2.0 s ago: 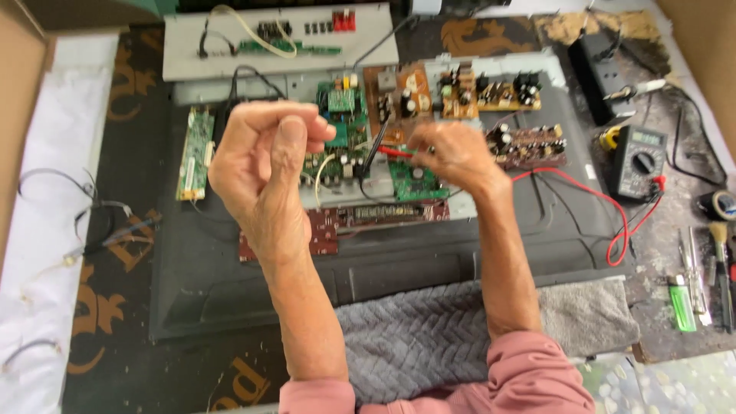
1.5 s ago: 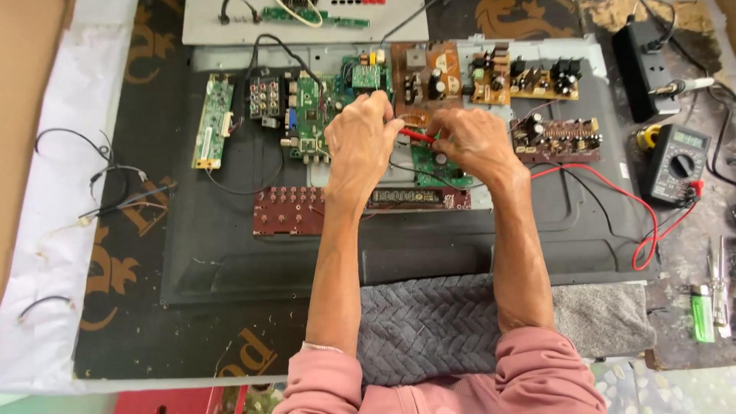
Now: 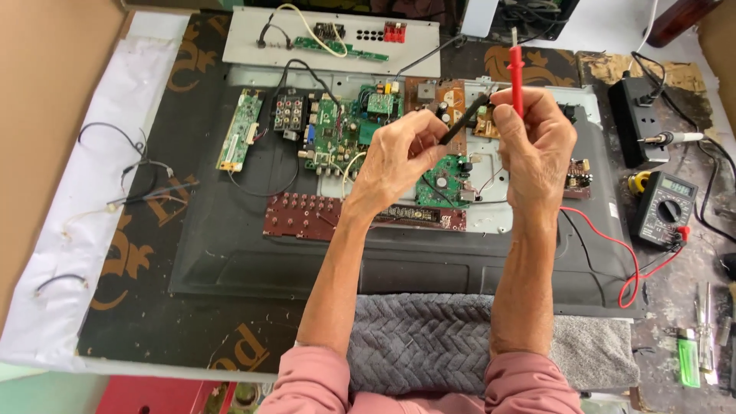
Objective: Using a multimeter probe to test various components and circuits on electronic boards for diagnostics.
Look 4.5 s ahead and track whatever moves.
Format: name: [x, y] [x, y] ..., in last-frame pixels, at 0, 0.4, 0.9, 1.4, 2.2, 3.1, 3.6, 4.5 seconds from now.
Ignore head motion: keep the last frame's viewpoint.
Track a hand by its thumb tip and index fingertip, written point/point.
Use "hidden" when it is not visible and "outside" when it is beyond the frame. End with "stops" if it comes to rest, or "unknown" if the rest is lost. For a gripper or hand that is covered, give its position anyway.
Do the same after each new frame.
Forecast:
red multimeter probe: [516, 78] [527, 78] [580, 81] [658, 118] outside [610, 126] [618, 121] [571, 125]
black multimeter probe: [462, 121] [469, 132] [488, 137] [535, 143] [580, 141] [498, 160] [484, 152] [467, 162]
left hand: [452, 149]/[446, 141] [451, 159]/[454, 147] [458, 161]/[471, 140] outside outside/[383, 408] [501, 176]/[500, 156] [486, 165]/[490, 150] [479, 154]/[476, 145]
right hand: [500, 104]/[496, 100] [500, 106]/[493, 103] [527, 109]/[521, 110] [591, 114]/[577, 113] [645, 114]/[616, 107] [518, 142]/[507, 137] [522, 135]/[506, 124] [497, 139]/[497, 130]

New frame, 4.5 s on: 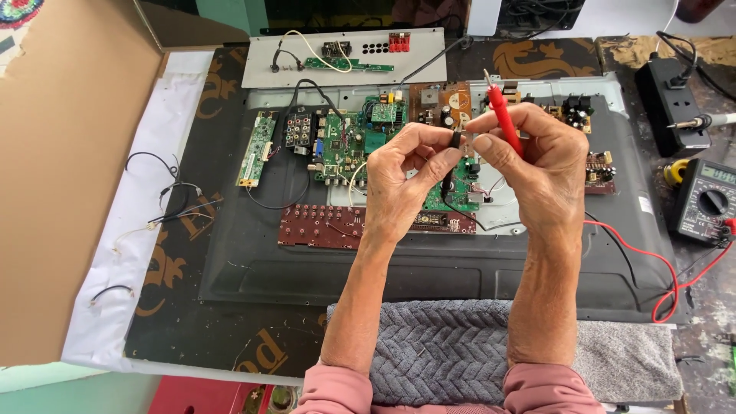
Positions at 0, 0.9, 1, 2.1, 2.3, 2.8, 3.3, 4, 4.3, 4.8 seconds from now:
red multimeter probe: [504, 117] [526, 101] [533, 96] [529, 91] [540, 90] [472, 110] [423, 140] [378, 143] [373, 151] [365, 155]
black multimeter probe: [451, 161] [480, 144] [483, 144] [481, 143] [480, 141] [393, 143] [347, 152] [317, 156] [324, 162] [327, 165]
left hand: [459, 152]/[457, 144] [475, 163]/[477, 146] [477, 166]/[478, 150] [478, 165]/[483, 150] [477, 165]/[481, 152] [400, 149]/[396, 131] [338, 176]/[342, 161] [300, 175]/[309, 169] [306, 189]/[303, 173] [311, 184]/[313, 179]
right hand: [473, 136]/[475, 127] [495, 117]/[489, 119] [501, 115]/[493, 118] [506, 111]/[494, 116] [516, 110]/[495, 96] [488, 124]/[476, 98] [448, 152]/[428, 138] [402, 144]/[389, 144] [392, 152]/[385, 145] [380, 153]/[374, 147]

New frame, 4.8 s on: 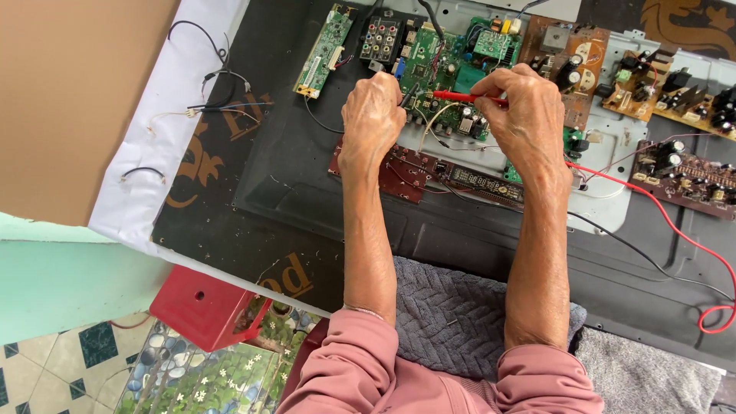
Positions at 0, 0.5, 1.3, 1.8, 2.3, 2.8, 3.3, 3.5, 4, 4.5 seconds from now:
red multimeter probe: [459, 97] [487, 81] [525, 66] [513, 65] [516, 58] [531, 50] [537, 57] [543, 54] [551, 57] [546, 71]
black multimeter probe: [407, 97] [411, 95] [445, 93] [448, 96] [453, 93] stops
left hand: [381, 115]/[387, 109] [387, 115]/[388, 103] [414, 110]/[421, 108] [411, 112]/[426, 110] [422, 99]/[432, 108] [424, 98]/[430, 109] [425, 106]/[434, 108] [426, 105]/[438, 102] [428, 106]/[438, 97] [431, 104]/[441, 93]
right hand: [479, 99]/[474, 89] [511, 87]/[509, 81] [549, 81]/[538, 65] [537, 82]/[522, 69] [543, 80]/[528, 63] [552, 74]/[544, 60] [558, 77]/[549, 68] [563, 74]/[555, 64] [574, 70]/[566, 63] [579, 86]/[564, 76]

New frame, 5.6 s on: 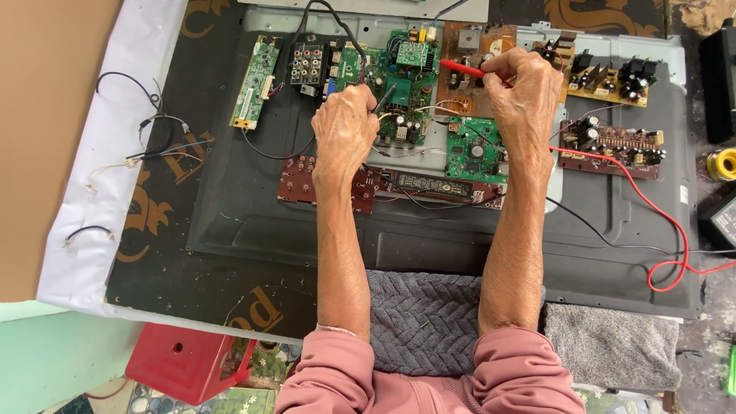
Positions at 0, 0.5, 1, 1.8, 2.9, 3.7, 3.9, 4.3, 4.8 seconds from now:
red multimeter probe: [465, 69] [461, 72] [498, 74] [504, 67] [500, 67] [498, 69] [496, 69] [486, 68] [486, 66]
black multimeter probe: [383, 100] [385, 102] [384, 102] [447, 91] [454, 95] [450, 94] [447, 95] stops
left hand: [361, 118]/[369, 112] [362, 119]/[370, 109] [362, 119]/[370, 109] [430, 110]/[431, 98] [426, 112]/[436, 110] [423, 112]/[431, 111] [422, 112]/[431, 108] [415, 109]/[424, 104] [413, 109]/[425, 112]
right hand: [495, 78]/[481, 71] [492, 79]/[477, 73] [532, 82]/[517, 72] [529, 76]/[520, 71] [523, 78]/[513, 72] [521, 79]/[511, 75] [520, 79]/[511, 75] [508, 76]/[501, 72] [508, 74]/[501, 70]

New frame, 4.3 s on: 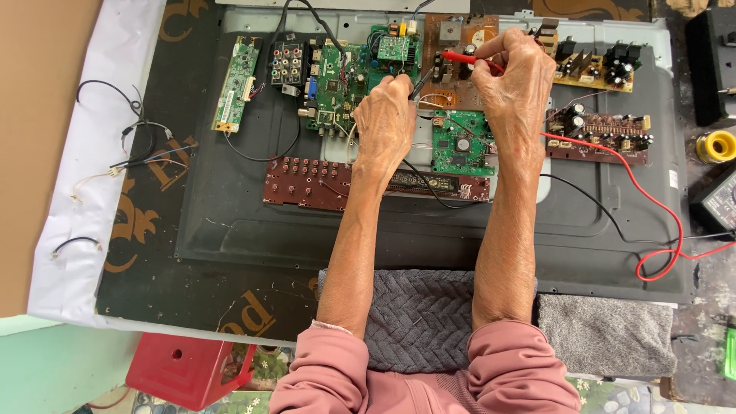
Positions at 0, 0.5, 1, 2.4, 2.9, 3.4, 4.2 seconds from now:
red multimeter probe: [465, 59] [464, 57] [463, 59] [492, 38] [520, 33] [515, 48] [517, 47]
left hand: [397, 103]/[406, 98] [395, 103]/[407, 106] [397, 102]/[407, 105] [413, 104]/[417, 92] [407, 102]/[411, 91] [416, 104]/[418, 92] [414, 103]/[416, 92]
right hand: [487, 66]/[479, 62] [487, 64]/[479, 60] [487, 66]/[479, 62] [514, 51]/[507, 44] [545, 43]/[541, 35] [547, 51]/[539, 44] [547, 54]/[540, 48]

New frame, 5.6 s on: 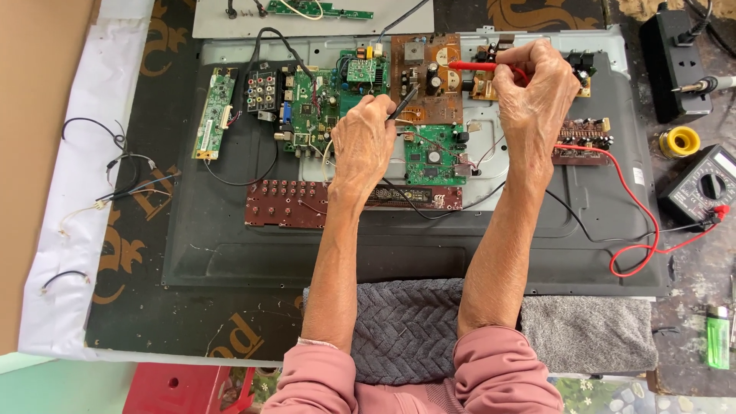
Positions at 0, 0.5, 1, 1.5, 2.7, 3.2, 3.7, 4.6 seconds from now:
red multimeter probe: [477, 67] [470, 66] [467, 67] [465, 68] [470, 67] [467, 71] [432, 83] [411, 87]
black multimeter probe: [403, 105] [397, 107] [397, 107] [398, 106] [388, 108] [382, 106] [370, 101] [369, 111]
left hand: [389, 123]/[390, 112] [383, 124]/[385, 113] [384, 125]/[385, 112] [386, 125]/[386, 113] [373, 131]/[379, 106] [366, 129]/[372, 107] [361, 134]/[362, 114] [355, 134]/[360, 124]
right hand: [508, 71]/[498, 65] [501, 70]/[491, 64] [498, 70]/[489, 66] [494, 74]/[487, 69] [495, 72]/[493, 69] [497, 78]/[491, 70] [459, 85]/[459, 78] [430, 93]/[427, 88]

